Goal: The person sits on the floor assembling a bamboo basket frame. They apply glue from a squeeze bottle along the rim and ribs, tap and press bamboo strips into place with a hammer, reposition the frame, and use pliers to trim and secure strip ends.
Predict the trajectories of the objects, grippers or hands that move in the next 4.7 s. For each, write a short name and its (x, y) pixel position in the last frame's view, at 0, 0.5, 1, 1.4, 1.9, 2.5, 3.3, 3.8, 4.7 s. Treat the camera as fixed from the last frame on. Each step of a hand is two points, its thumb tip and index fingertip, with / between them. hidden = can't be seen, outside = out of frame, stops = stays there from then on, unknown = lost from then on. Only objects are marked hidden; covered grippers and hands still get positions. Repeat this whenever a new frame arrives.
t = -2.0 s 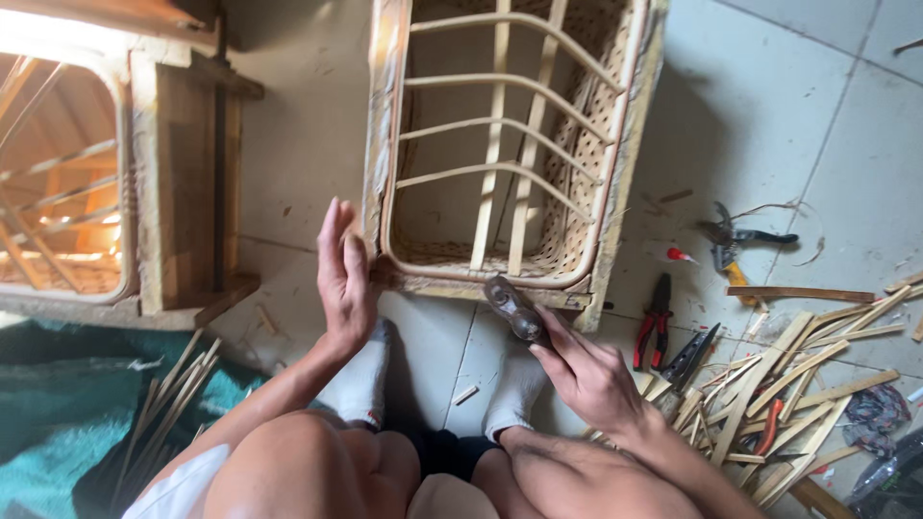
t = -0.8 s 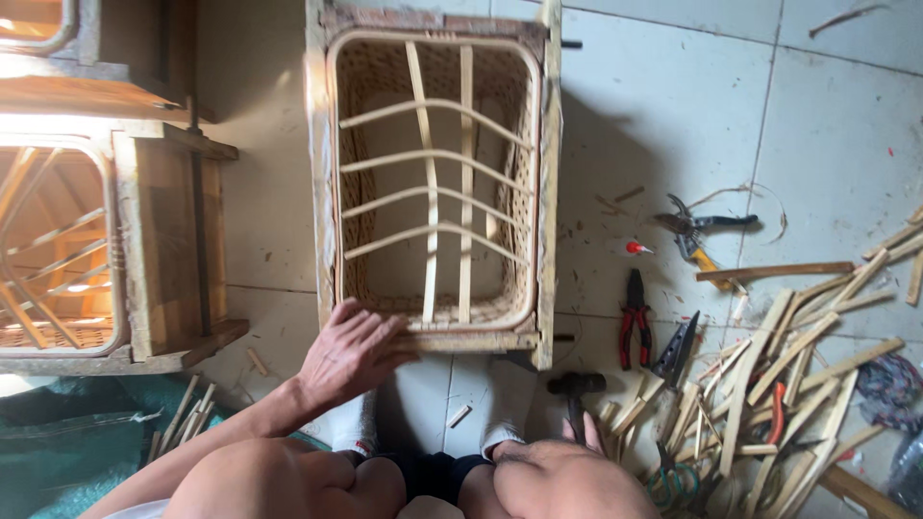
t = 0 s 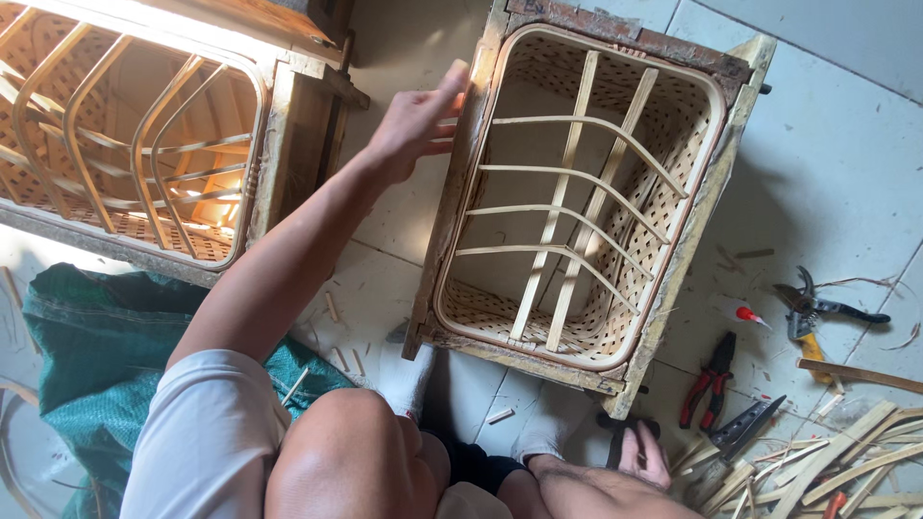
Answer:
red-handled pliers: (710, 382) (710, 382) (710, 382) (714, 385) (711, 415) (701, 401) (697, 393) stops
knife with dark blade and wooden handle: (731, 443) (731, 443) (731, 443) (731, 443) (731, 443) (731, 443) (731, 443) (750, 451) (783, 69)
left hand: (461, 69)/(477, 99) (433, 260)/(432, 225) (425, 282)/(429, 229) (456, 295)/(454, 238) (544, 92)/(584, 52) (553, 102)/(586, 61) (520, 121)/(562, 80) (527, 97)/(551, 71) (552, 70)/(547, 51)
right hand: (537, 489)/(550, 472) (655, 419)/(671, 401) (681, 395)/(740, 383) (688, 385)/(736, 373) (705, 405)/(686, 412) (666, 402)/(692, 417) (689, 446)/(709, 442) (748, 436)/(765, 428) (714, 65)/(697, 50)

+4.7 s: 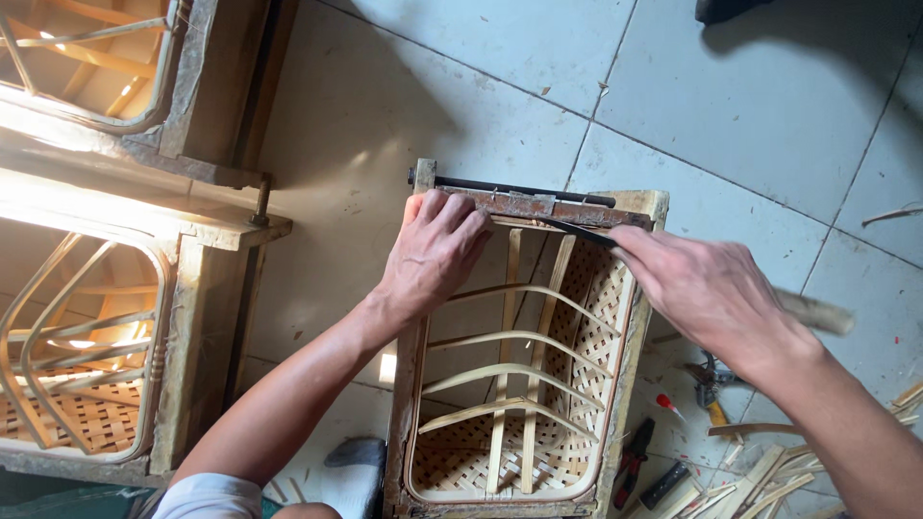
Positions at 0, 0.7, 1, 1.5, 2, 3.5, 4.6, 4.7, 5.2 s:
hammer: outside outside outside outside outside outside (679, 416) (682, 419) outside
knife with dark blade and wooden handle: (678, 264) (679, 265) (692, 203) (797, 445) (715, 508) outside stops
left hand: (486, 238)/(481, 226) (487, 235)/(479, 228) (472, 229)/(420, 148) (434, 263)/(412, 202) (415, 365)/(406, 307) outside/(474, 505) (413, 498)/(473, 486) (412, 501)/(474, 489) (414, 453)/(404, 387)
right hand: (625, 256)/(610, 235) (617, 242)/(582, 210) (636, 200)/(615, 224) (771, 435)/(767, 420) (683, 466)/(723, 452) outside/(593, 514) (664, 424)/(654, 409) (669, 421)/(654, 415) outside

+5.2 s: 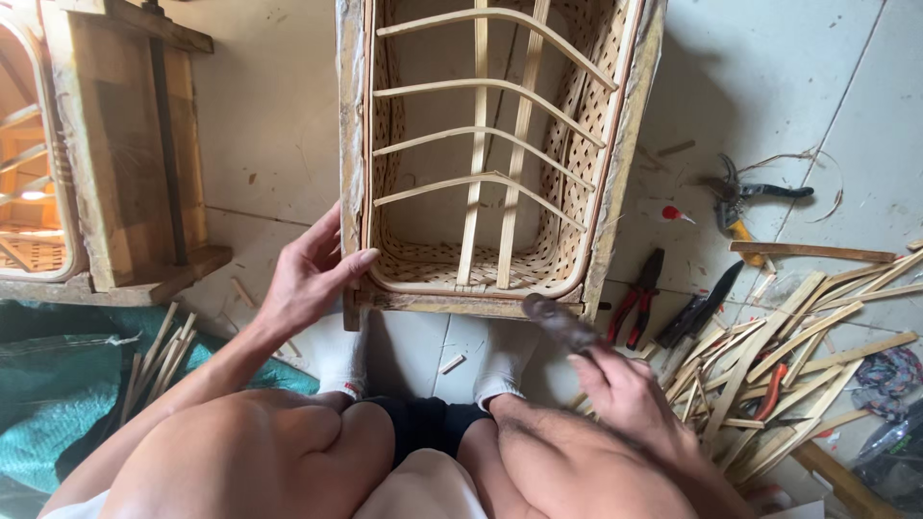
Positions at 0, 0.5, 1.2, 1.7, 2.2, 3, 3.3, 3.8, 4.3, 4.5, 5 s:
hammer: (577, 337) (452, 313) (388, 166) (383, 108) (515, 173) (569, 360) stops
red-handled pliers: (637, 297) (637, 297) (637, 297) (637, 297) (637, 297) (637, 297) (637, 297) (637, 297) (637, 297) (637, 297) (679, 318)
left hand: (370, 256)/(354, 194) (325, 211)/(358, 194) (373, 248)/(363, 184) (378, 244)/(369, 183) (372, 257)/(360, 186) (410, 312)/(413, 282) (404, 307)/(401, 279) (296, 150)/(313, 138) (370, 51)/(365, 26) (353, 60)/(345, 41) (363, 55)/(352, 20)
right hand: (578, 360)/(580, 344) (465, 338)/(446, 290) (397, 192)/(381, 140) (394, 137)/(382, 74) (512, 206)/(507, 175) (518, 417)/(519, 418) (651, 244)/(708, 216) (651, 169)/(677, 163) (650, 257)/(693, 239) (636, 323)/(684, 310) (662, 312)/(668, 306)

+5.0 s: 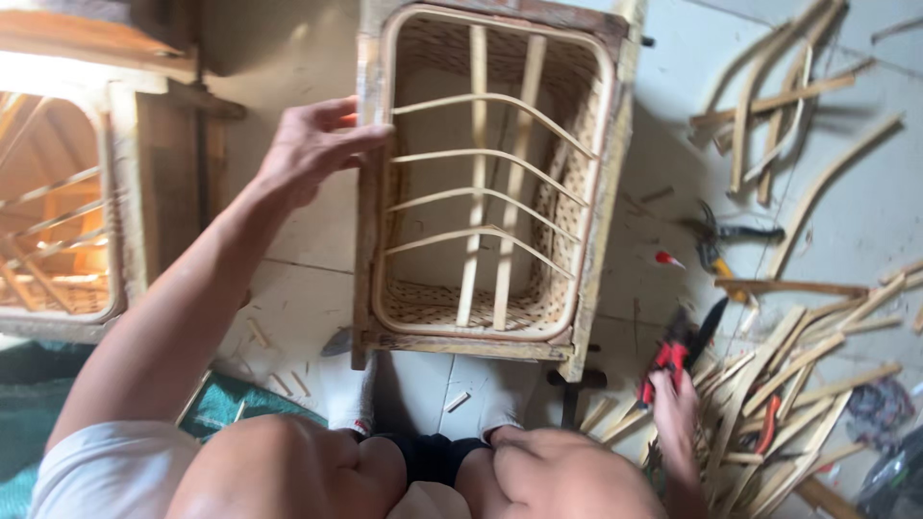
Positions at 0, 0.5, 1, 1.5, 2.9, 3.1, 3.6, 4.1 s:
red-handled pliers: (669, 358) (542, 140) (505, 98) (498, 108) (501, 137) (500, 132) (491, 300) (482, 285)
left hand: (384, 134)/(374, 103) (405, 123)/(385, 91) (406, 127)/(388, 93) (402, 127)/(387, 94) (402, 139)/(388, 98) (402, 137)/(387, 93) (383, 308)/(372, 262) (385, 300)/(371, 261)
right hand: (651, 351)/(656, 346) (555, 186)/(555, 171) (518, 127)/(522, 123) (509, 127)/(530, 134) (516, 164)/(536, 172) (528, 172)/(525, 165) (506, 345)/(508, 322) (479, 327)/(493, 312)

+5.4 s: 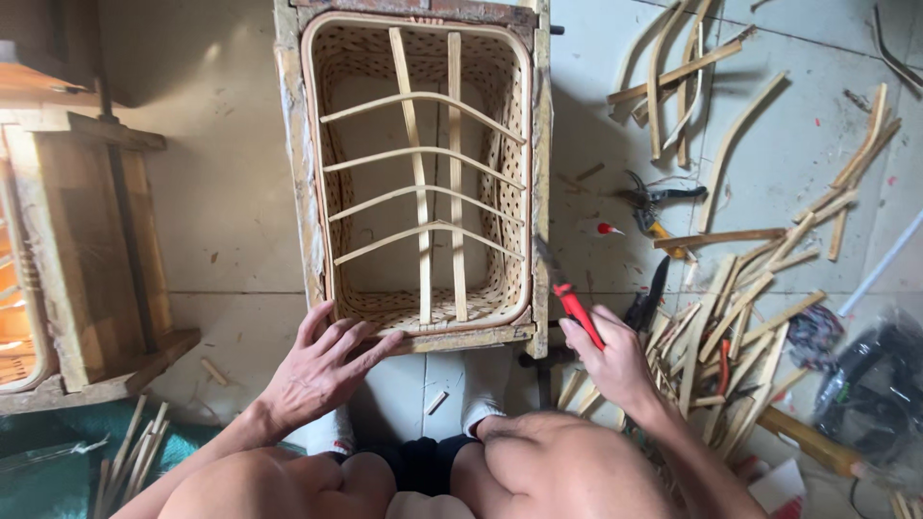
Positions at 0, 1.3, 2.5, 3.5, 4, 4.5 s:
red-handled pliers: (565, 296) (610, 156) (481, 217) (449, 217) (432, 213) (433, 230)
woven bamboo basket in wooden clamp frame: (423, 176) (415, 187) (384, 246) stops
left hand: (371, 366)/(399, 331) (245, 178)/(197, 196) (403, 156)/(395, 138) (370, 151)/(393, 118) (389, 138)/(388, 119) (303, 127)/(326, 82)
right hand: (572, 327)/(573, 326) (597, 194)/(618, 191) (481, 259)/(460, 243) (447, 258)/(431, 243) (428, 249)/(417, 242) (432, 275)/(414, 254)

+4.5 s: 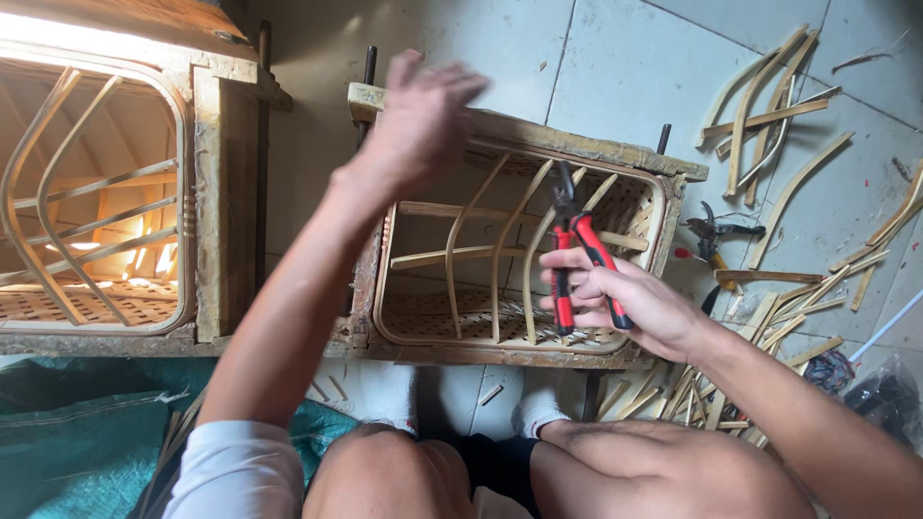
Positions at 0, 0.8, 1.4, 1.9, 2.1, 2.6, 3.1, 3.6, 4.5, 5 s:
red-handled pliers: (575, 238) (536, 216) (498, 203) (627, 263) (646, 252) (629, 233) (662, 256) (670, 286) (477, 233) (640, 355)
left hand: (452, 118)/(485, 79) (447, 127)/(463, 84) (403, 177)/(374, 138) (369, 279)/(346, 232) (368, 293)/(352, 250) (378, 294)/(360, 251) (360, 297)/(355, 272) (382, 261)/(357, 231) (387, 284)/(384, 244) (337, 276)/(321, 249)
right hand: (576, 281)/(543, 257) (531, 260)/(506, 245) (481, 244)/(459, 234) (626, 302)/(589, 276) (649, 288)/(616, 267) (638, 270)/(604, 254) (669, 308)/(640, 287) (652, 328)/(646, 323) (497, 273)/(521, 274) (632, 374)/(645, 370)

